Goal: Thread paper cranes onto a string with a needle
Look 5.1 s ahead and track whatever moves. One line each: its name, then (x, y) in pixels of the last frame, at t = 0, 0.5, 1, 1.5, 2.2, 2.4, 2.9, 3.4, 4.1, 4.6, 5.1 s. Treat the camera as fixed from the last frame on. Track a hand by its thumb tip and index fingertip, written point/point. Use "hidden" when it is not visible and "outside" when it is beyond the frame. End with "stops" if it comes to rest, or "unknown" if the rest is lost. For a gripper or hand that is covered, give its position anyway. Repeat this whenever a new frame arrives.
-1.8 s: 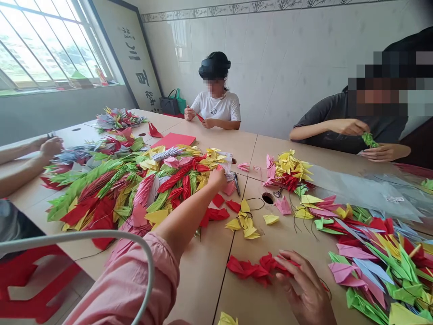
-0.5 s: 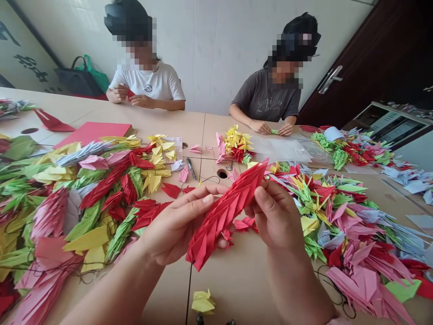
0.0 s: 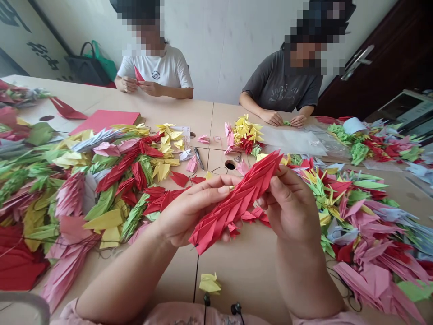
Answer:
tightly stacked red crane strand: (235, 201) (242, 194) (235, 220) (236, 213) (257, 194) (260, 191) (258, 188) (270, 182) (288, 174) (280, 178) (290, 172)
left hand: (231, 189)/(240, 185) (243, 208)/(236, 182) (228, 188)/(240, 182) (239, 197)/(244, 185) (240, 225)/(241, 192) (234, 215)/(240, 186) (230, 190)/(240, 183) (241, 210)/(237, 188) (227, 203)/(230, 182) (233, 205)/(233, 187) (234, 204)/(236, 174)
right hand: (270, 177)/(263, 175) (271, 200)/(255, 171) (268, 179)/(257, 171) (275, 177)/(261, 167) (275, 178)/(279, 160) (283, 175)/(288, 157) (282, 175)/(288, 156) (256, 186)/(270, 165) (277, 176)/(292, 156) (259, 187)/(277, 160) (273, 176)/(288, 165)

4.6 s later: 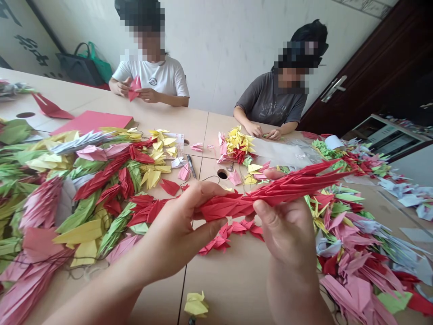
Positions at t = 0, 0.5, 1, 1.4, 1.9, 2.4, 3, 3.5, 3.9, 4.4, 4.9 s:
tightly stacked red crane strand: (272, 192) (282, 187) (282, 188) (286, 187) (273, 193) (273, 191) (258, 190) (226, 226) (226, 215) (224, 202) (232, 194)
left hand: (226, 219)/(227, 199) (227, 218)/(230, 186) (226, 209)/(228, 182) (219, 196)/(227, 179) (219, 197)/(232, 187) (223, 206)/(236, 196) (230, 207)/(233, 196) (223, 204)/(237, 204) (223, 202)/(223, 194) (205, 187)/(204, 199) (167, 162)/(155, 181)
right hand: (252, 200)/(269, 174) (266, 189)/(280, 179) (265, 191)/(277, 178) (265, 192)/(279, 178) (246, 205)/(259, 192) (246, 204)/(256, 190) (237, 204)/(245, 192) (219, 230)/(221, 231) (220, 213)/(210, 221) (221, 213)/(218, 222) (233, 201)/(235, 213)

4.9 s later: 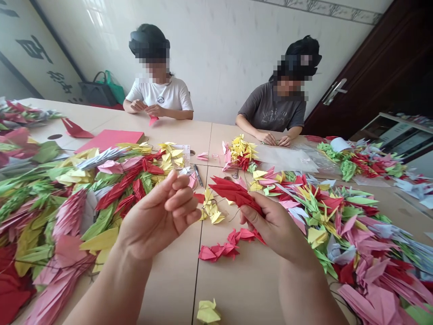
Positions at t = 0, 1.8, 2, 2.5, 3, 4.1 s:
tightly stacked red crane strand: (237, 199) (256, 243) (254, 244) (314, 243) (283, 191) (273, 206)
single red paper crane: hidden hidden hidden hidden (202, 185) (232, 219)
left hand: (181, 173)/(172, 189) (242, 231)/(244, 213) (258, 247)/(257, 238) unknown
right hand: (238, 205)/(241, 217) (269, 248)/(260, 237) (266, 250)/(255, 239) (302, 238)/(294, 229) (276, 193)/(275, 194) (288, 203)/(281, 203)

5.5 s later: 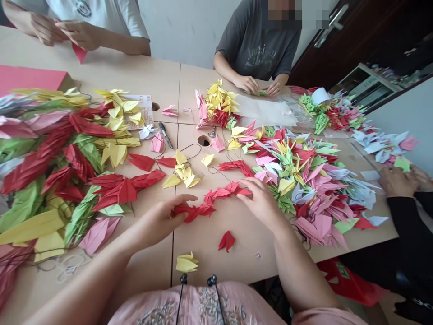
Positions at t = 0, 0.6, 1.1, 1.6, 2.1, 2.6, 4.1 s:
loosely strung red crane garland: (210, 200) (209, 204) (213, 203) (212, 213) (203, 201) (203, 207) (202, 206)
left hand: (185, 213)/(195, 201) (184, 215)/(192, 204) (203, 196)/(201, 194) (209, 190)/(214, 176) (192, 176)/(199, 157) (202, 191)/(207, 164) (208, 188)/(197, 199)
right hand: (239, 195)/(234, 185) (240, 212)/(235, 197) (234, 203)/(230, 203) (207, 194)/(214, 194) (210, 189)/(212, 190) (197, 196)/(197, 192) (225, 182)/(227, 193)

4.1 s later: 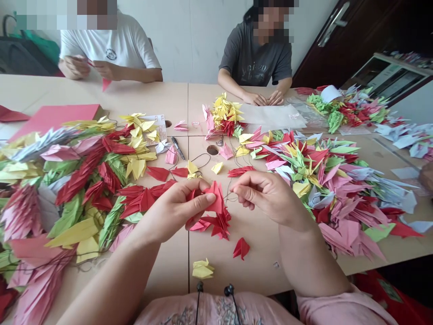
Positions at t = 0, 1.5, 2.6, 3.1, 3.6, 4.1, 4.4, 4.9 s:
loosely strung red crane garland: (213, 209) (221, 209) (193, 213) (184, 212) (185, 210) (182, 210) (179, 206) (186, 198)
long metal needle: hidden (280, 217) (230, 169) (209, 172) (203, 177) (211, 175) (219, 167) (218, 169)
left hand: (218, 193)/(208, 203) (212, 183)/(210, 179) (191, 165)/(193, 177) (192, 162)/(195, 173) (191, 163)/(194, 172) (190, 161)/(189, 172) (192, 164)/(191, 173) (195, 167)/(186, 175)
right hand: (232, 187)/(236, 197) (278, 214)/(277, 215) (226, 172)/(221, 170) (210, 171)/(210, 174) (211, 173)/(214, 179) (230, 165)/(233, 171) (232, 171)/(234, 168) (233, 169)/(237, 169)

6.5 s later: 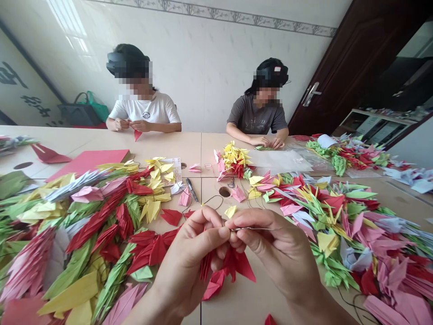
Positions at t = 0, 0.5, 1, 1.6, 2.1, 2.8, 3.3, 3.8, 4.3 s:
loosely strung red crane garland: (229, 264) (230, 264) (228, 258) (230, 258) (214, 261) (211, 263) (227, 273) (228, 240) (236, 238)
long metal needle: (254, 228) (253, 212) (257, 207) (262, 202) hidden hidden hidden hidden hidden
left hand: (235, 225)/(219, 234) (239, 231)/(226, 236) (237, 223)/(232, 225) (240, 226)/(238, 237) (195, 198)/(197, 194) (198, 215)/(203, 203) (209, 238)/(221, 224) (231, 233)/(232, 217) (231, 238)/(250, 235)
right hand: (241, 229)/(236, 226) (244, 221)/(244, 215) (250, 216)/(248, 208) (252, 211)/(251, 207) (222, 230)/(216, 226) (206, 242)/(200, 248) (209, 255)/(210, 262) (229, 224)/(225, 227) (234, 219)/(232, 222)

